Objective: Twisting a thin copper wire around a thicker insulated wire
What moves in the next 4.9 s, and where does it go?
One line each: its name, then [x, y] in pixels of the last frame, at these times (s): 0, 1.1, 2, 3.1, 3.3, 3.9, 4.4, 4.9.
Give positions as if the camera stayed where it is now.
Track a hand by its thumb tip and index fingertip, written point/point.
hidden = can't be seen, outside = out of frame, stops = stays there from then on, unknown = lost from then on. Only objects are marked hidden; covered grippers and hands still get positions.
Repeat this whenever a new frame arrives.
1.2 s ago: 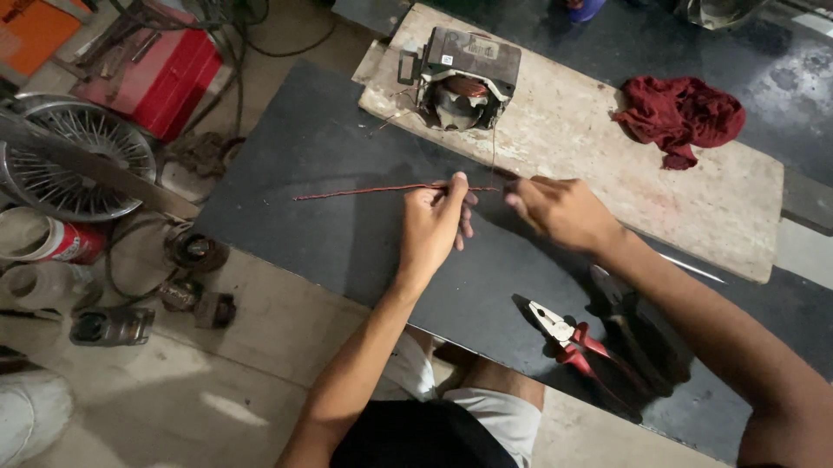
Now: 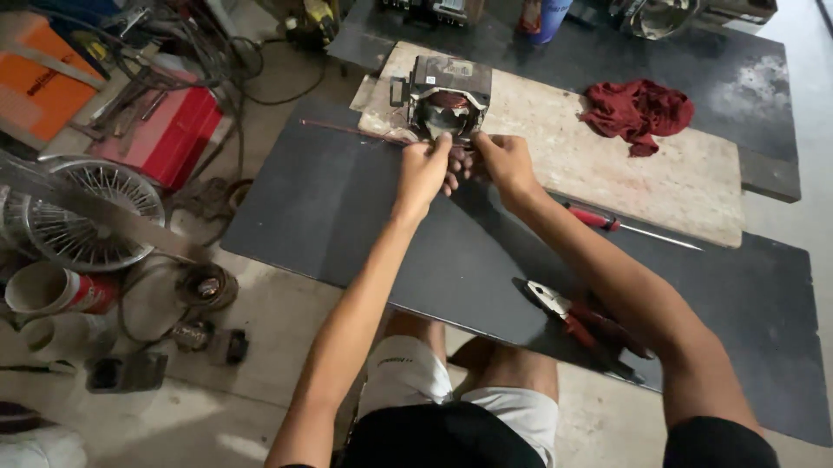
thick reddish twisted wire: [387, 135] [370, 401] [360, 403] [356, 418] [361, 419] [355, 421] [358, 398] [357, 401]
thin copper wire: hidden [469, 290] [485, 344] [483, 336] [484, 337] [482, 335] [482, 330] [483, 327]
left hand: [448, 135]/[462, 156] [433, 387]/[442, 406] [448, 424]/[458, 427] [448, 416]/[457, 421] [449, 419]/[456, 424] [445, 419]/[451, 427] [447, 420]/[452, 429] [444, 413]/[454, 415]
right hand: [474, 136]/[470, 153] [469, 400]/[464, 384] [474, 451]/[473, 426] [490, 420]/[496, 464] [496, 429]/[479, 448] [478, 445]/[481, 424] [492, 434]/[480, 429] [482, 406]/[498, 461]

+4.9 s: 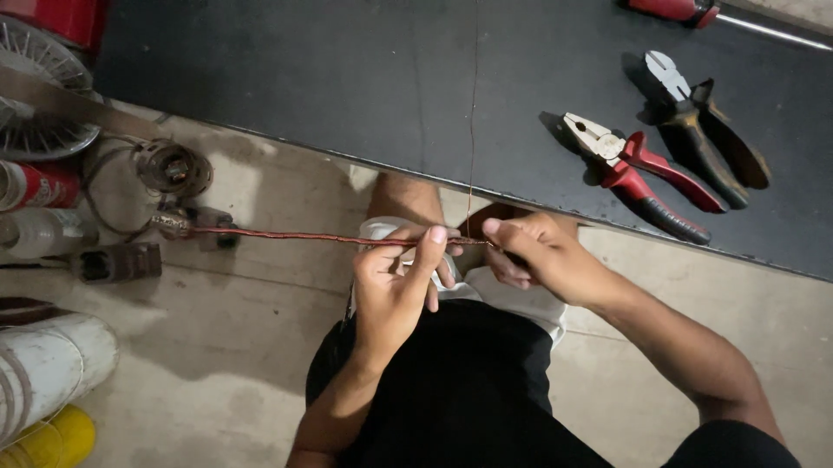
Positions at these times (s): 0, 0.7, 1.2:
thick reddish twisted wire: [332, 237] [335, 238] [329, 255]
right hand: [485, 221]/[511, 277] [479, 244]/[480, 242] [478, 226]/[484, 218]

